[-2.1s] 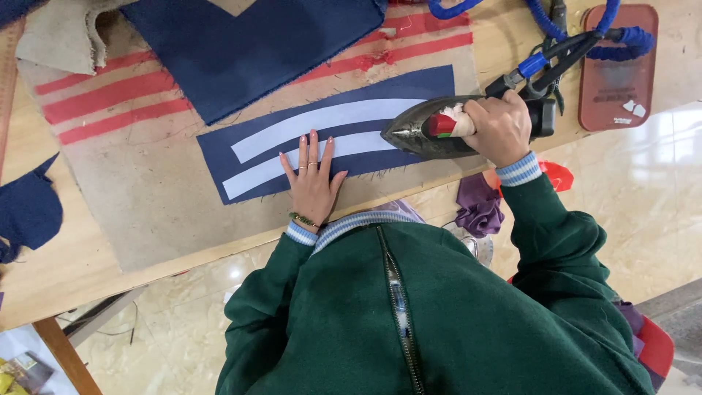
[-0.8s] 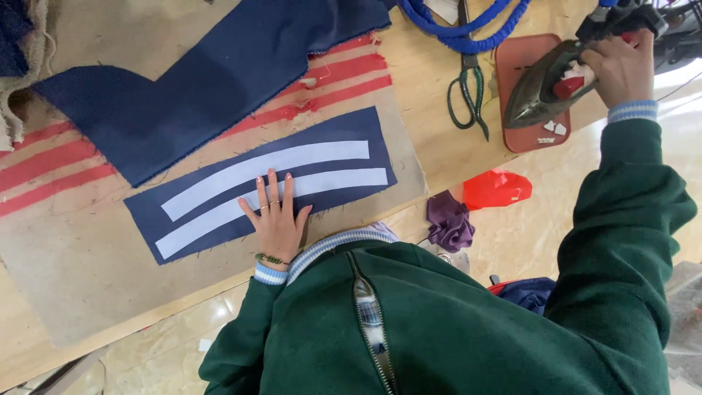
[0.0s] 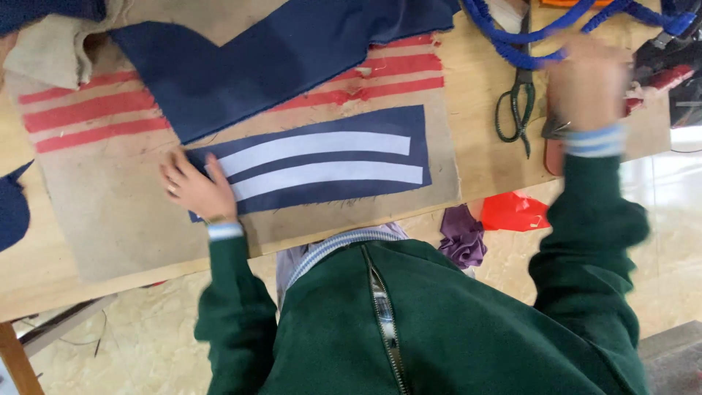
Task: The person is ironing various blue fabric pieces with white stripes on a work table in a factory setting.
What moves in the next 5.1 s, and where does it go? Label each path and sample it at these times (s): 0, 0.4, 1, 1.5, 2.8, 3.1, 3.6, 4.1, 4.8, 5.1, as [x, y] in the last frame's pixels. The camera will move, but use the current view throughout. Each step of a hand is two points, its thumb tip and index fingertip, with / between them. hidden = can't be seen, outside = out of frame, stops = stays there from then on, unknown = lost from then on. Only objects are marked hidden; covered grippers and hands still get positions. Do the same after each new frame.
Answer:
navy fabric with two white stripes: [313, 159] [313, 159] [313, 159] [313, 159] [315, 166] [312, 169] [259, 22] [243, 41] stops
long plain navy fabric panel: [280, 60] [283, 57] [243, 96] [229, 35] [278, 98] [278, 98] [278, 98] [282, 105] [278, 103] [274, 101]
left hand: [211, 153]/[183, 149] [189, 110]/[189, 117] [268, 128]/[251, 121] [83, 125]/[69, 98] [221, 203]/[201, 206] [201, 208]/[194, 224] [89, 58]/[87, 74] [164, 167]/[137, 170] [154, 154]/[149, 158] [145, 156]/[143, 163]
right hand: [552, 66]/[554, 35] [280, 137]/[256, 87] [159, 97]/[129, 110] unknown

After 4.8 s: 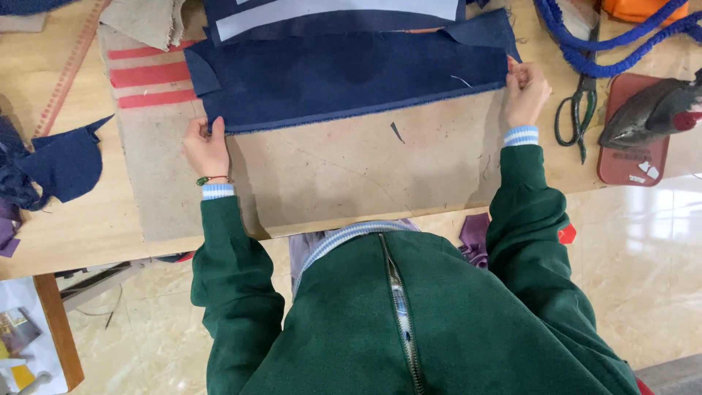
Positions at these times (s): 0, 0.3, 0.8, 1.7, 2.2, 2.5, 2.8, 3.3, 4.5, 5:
long plain navy fabric panel: [351, 77] [350, 74] [349, 78] [367, 148] [356, 145] stops
left hand: [218, 118]/[213, 121] [210, 119]/[207, 126] [209, 125]/[204, 130] [229, 191]/[222, 191] [279, 130]/[270, 100] [228, 112]/[199, 83] [266, 161]/[245, 133] [307, 155]/[287, 122] [385, 187]/[379, 151] [389, 184]/[383, 153]
right hand: [513, 77]/[511, 72] [532, 81]/[526, 75] [488, 98]/[484, 84] [514, 164]/[510, 155] [438, 149]/[443, 123] [456, 145]/[465, 120] [462, 108]/[476, 81] [431, 55]/[438, 30] outside outside

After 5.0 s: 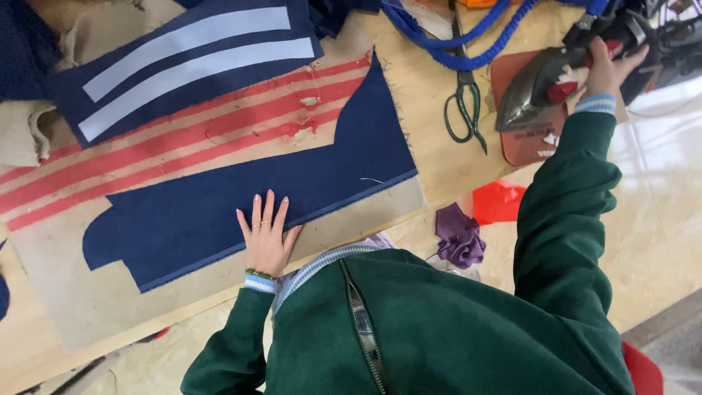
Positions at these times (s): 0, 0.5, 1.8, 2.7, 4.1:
steam iron with red handle: [554, 83] [556, 78] [221, 211] [147, 211] [161, 261]
left hand: [302, 226]/[287, 197] [302, 222]/[287, 195] [234, 278]/[209, 264] [216, 275]/[191, 263] [200, 292]/[176, 287]
right hand: [596, 33]/[651, 39] [624, 55]/[632, 27] [219, 227]/[213, 188] [100, 218]/[121, 193] [131, 286]/[140, 254]

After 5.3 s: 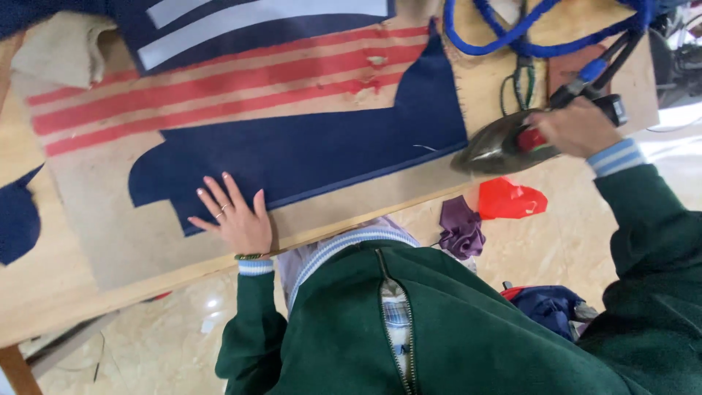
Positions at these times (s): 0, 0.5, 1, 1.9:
steam iron with red handle: [524, 140] [602, 93] [608, 79] [602, 82]
left hand: [261, 188]/[224, 174] [270, 186]/[232, 171] [272, 187]/[234, 175] [193, 156]/[152, 151]
right hand: [540, 124]/[535, 120] [602, 75]/[628, 77] outside [648, 33]/[675, 27]

